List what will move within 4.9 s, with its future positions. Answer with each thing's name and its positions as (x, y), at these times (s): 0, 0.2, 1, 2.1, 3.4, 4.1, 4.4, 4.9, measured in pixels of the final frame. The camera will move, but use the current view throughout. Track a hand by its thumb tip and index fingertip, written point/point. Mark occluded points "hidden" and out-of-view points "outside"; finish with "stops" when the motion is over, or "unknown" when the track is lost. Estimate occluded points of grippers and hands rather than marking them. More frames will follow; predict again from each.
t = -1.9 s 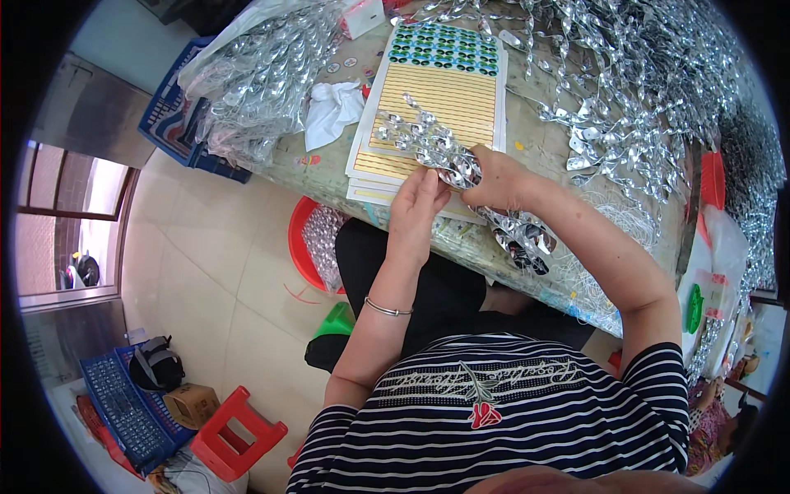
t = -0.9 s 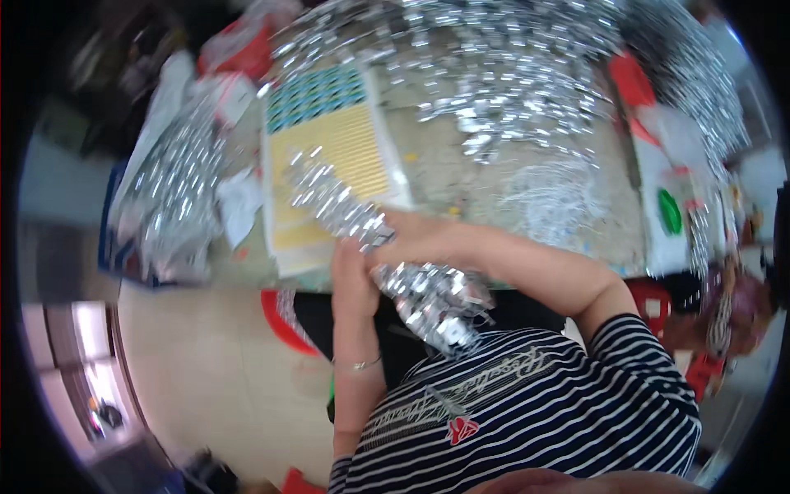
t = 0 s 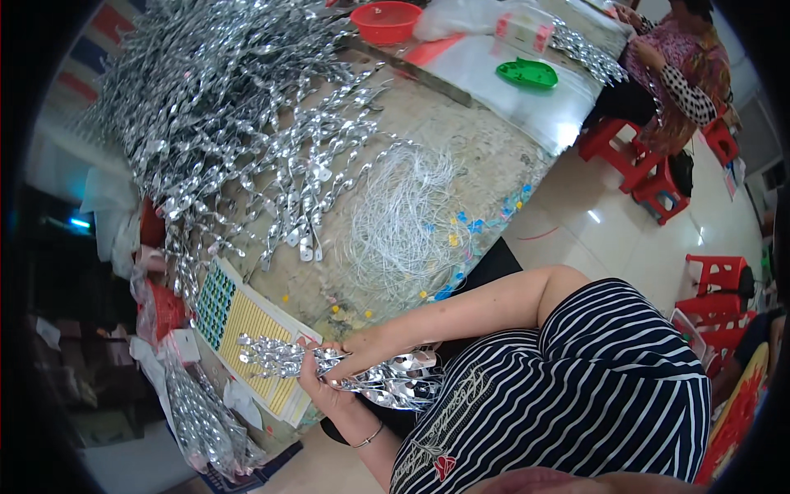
bunch of silver spiral rods: (333, 366) (335, 368) (343, 373) (343, 377) (341, 431) (347, 437) stops
clear plastic bag with red strip: (518, 93) (518, 93) (514, 89) (419, 131) (278, 284) (274, 294) (274, 297) (277, 321)
left hand: (305, 353)/(301, 337) (294, 354)/(299, 348) (304, 363)/(301, 354) (303, 366)/(310, 365) (316, 428)/(311, 425) (321, 437)/(316, 432) (322, 440)/(317, 436) (319, 432)/(315, 427)
right hand: (329, 377)/(350, 375) (353, 311)/(363, 301) (516, 118)/(524, 119) (393, 108)/(392, 119) (279, 222)/(286, 199) (276, 247)/(293, 218) (280, 248)/(292, 229) (305, 265)/(306, 259)

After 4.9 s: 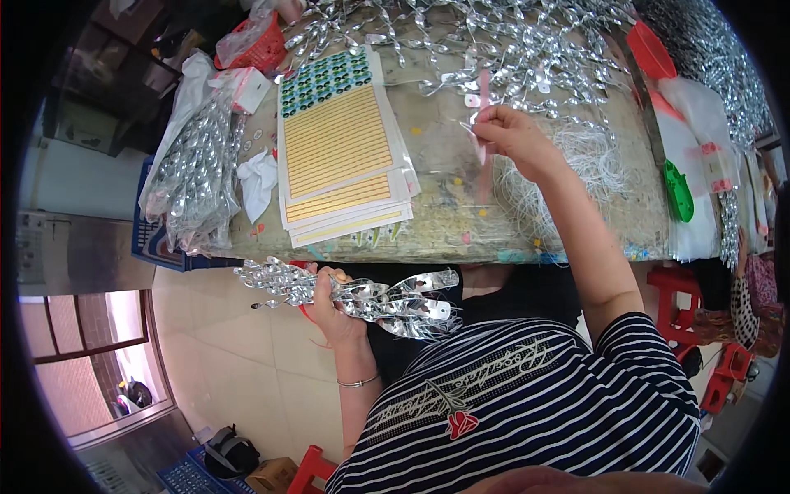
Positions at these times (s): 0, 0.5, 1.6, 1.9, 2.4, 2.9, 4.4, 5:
bunch of silver spiral rods: (348, 296) (354, 294) (336, 308) (342, 306) (341, 305) (338, 301) (478, 201) (463, 210)
clear plastic bag with red strip: (426, 138) (414, 156) (348, 153) (353, 156) (349, 144) (348, 154) stops
left hand: (322, 273)/(320, 264) (323, 272)/(321, 263) (310, 294)/(305, 284) (313, 291)/(308, 280) (314, 290)/(309, 278) (316, 281)/(309, 270) (434, 205)/(416, 174) (458, 209)/(443, 183)
right hand: (475, 125)/(476, 122) (461, 146)/(462, 149) (389, 219)/(381, 209) (392, 209)/(377, 184) (383, 189)/(382, 178) (376, 192)/(382, 187) (472, 229)/(463, 196) (456, 243)/(449, 211)

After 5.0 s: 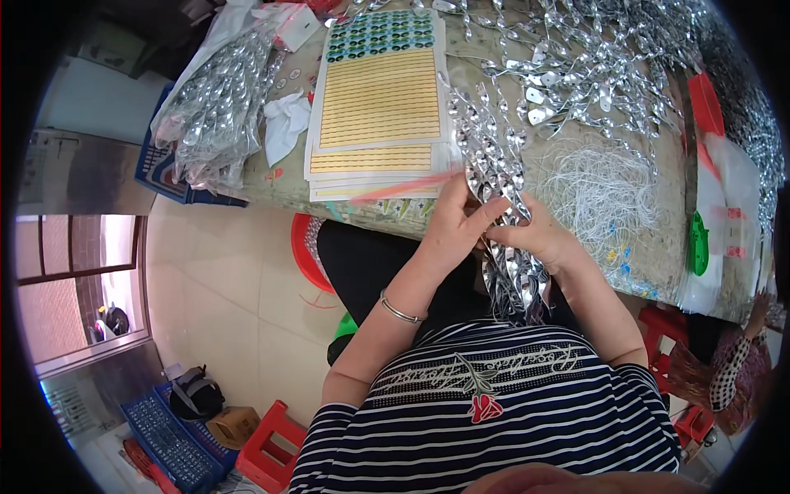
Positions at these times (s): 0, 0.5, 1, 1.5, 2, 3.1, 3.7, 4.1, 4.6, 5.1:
bunch of silver spiral rods: (504, 204) (549, 185) (565, 211) (543, 223) (519, 232) (526, 233) (533, 219) (510, 217) (505, 162) (472, 137)
clear plastic bag with red strip: (401, 117) (407, 110) (406, 100) (399, 104) (418, 120) (457, 127) (489, 134) (477, 115) (490, 93) (437, 76)
left hand: (501, 202)/(489, 171) (419, 171)/(405, 144) (407, 165)/(400, 147) (407, 164)/(406, 151) (435, 171)/(438, 166) (471, 157)/(469, 154) (492, 176)/(492, 169) (490, 172)/(494, 165) (492, 189)/(498, 176) (407, 176)/(374, 150)
right hand: (491, 237)/(487, 200) (538, 211)/(537, 185) (557, 251)/(555, 215) (543, 271)/(533, 229) (527, 282)/(519, 238) (533, 271)/(529, 232) (527, 249)/(520, 214) (493, 227)/(484, 214) (486, 172)/(481, 159) (463, 164)/(453, 137)

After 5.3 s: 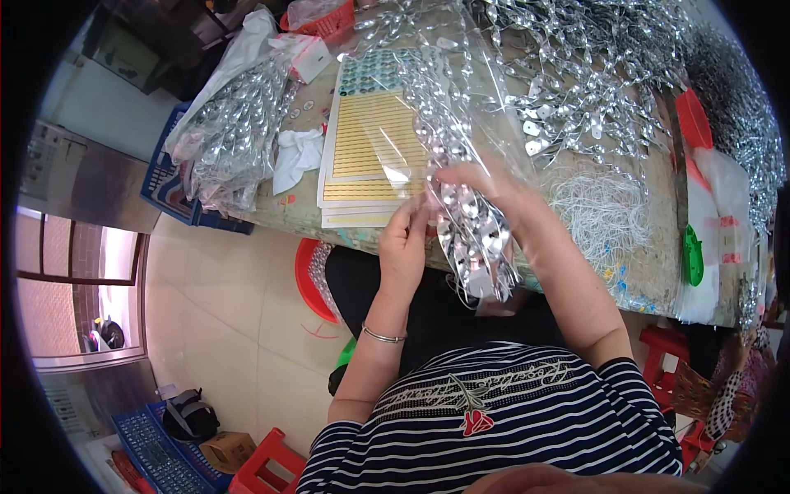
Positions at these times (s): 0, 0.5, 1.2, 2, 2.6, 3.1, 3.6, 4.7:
bunch of silver spiral rods: (451, 158) (423, 141) (413, 128) (412, 125) (405, 123) (409, 129) (410, 126) (407, 122)
clear plastic bag with red strip: (430, 105) (422, 133) stops
left hand: (423, 211)/(428, 199) (407, 213)/(412, 212) (407, 211)/(403, 197) (426, 216)/(420, 198) (426, 217)/(424, 198) (424, 223)/(412, 202) (425, 224)/(416, 206) (422, 222)/(430, 227)
right hand: (443, 171)/(442, 151) (404, 126)/(423, 127) (424, 180)/(448, 131) (452, 170)/(456, 141) (427, 197)/(424, 183) (471, 183)/(466, 151) (468, 178)/(473, 156) (411, 156)/(415, 151)

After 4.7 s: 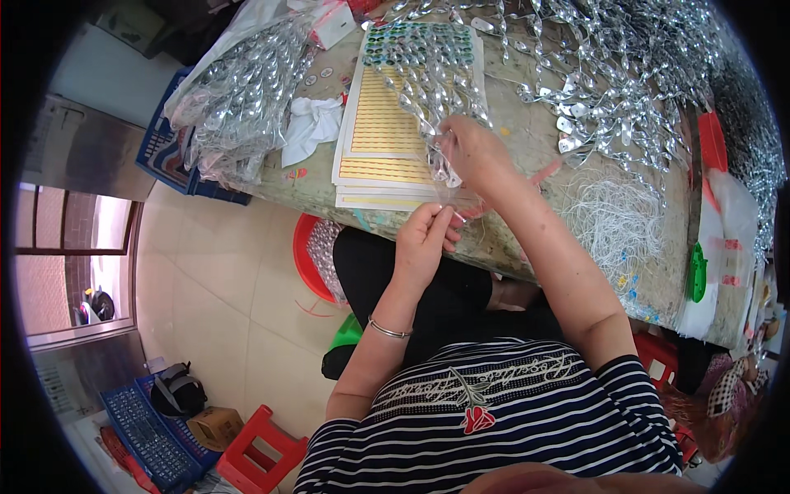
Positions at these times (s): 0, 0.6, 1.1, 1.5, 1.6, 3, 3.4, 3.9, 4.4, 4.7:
bunch of silver spiral rods: (441, 101) (442, 100) (433, 101) (436, 101) (437, 101) (436, 109) (432, 108) (439, 119) stops
right hand: (441, 139)/(445, 133) (449, 130)/(451, 127) (445, 143)/(436, 136) (430, 156)/(434, 148) (430, 157)/(435, 148) (463, 175)/(467, 156) (475, 165)/(478, 158) (464, 201)/(461, 194) (466, 188)/(463, 160) (523, 155)/(525, 129)

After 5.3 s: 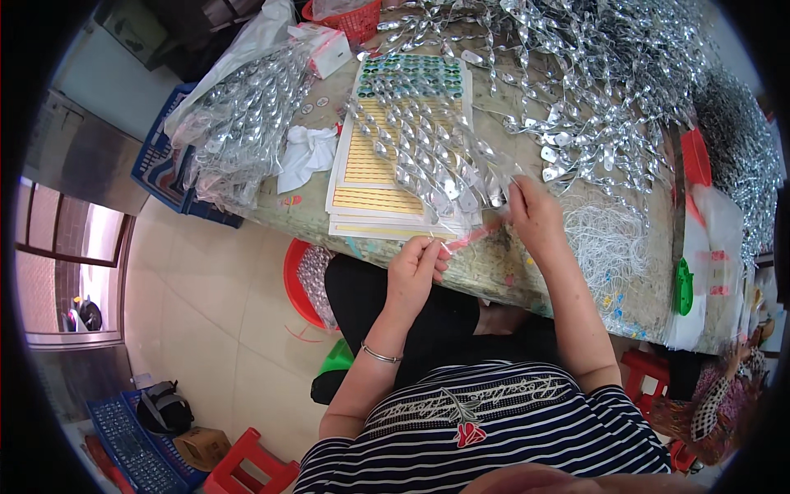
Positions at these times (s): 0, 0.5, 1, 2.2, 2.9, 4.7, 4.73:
bunch of silver spiral rods: (427, 143) (430, 147) (429, 146) (414, 140) (411, 150) (415, 137) (414, 138)
clear plastic bag with red strip: (432, 148) (433, 154) (434, 156) (418, 152) (415, 161) (417, 149) (416, 150)
left hand: (436, 244)/(442, 251) (435, 243)/(441, 249) (428, 246)/(434, 249) (388, 250)/(396, 250) (370, 285)/(382, 284) (429, 212)/(413, 184) (430, 213)/(412, 184)
right hand: (513, 189)/(514, 182) (522, 207)/(525, 191) (518, 221)/(521, 197) (409, 239)/(399, 228) (487, 255)/(475, 240) (485, 241)/(483, 227) (485, 241)/(483, 228)

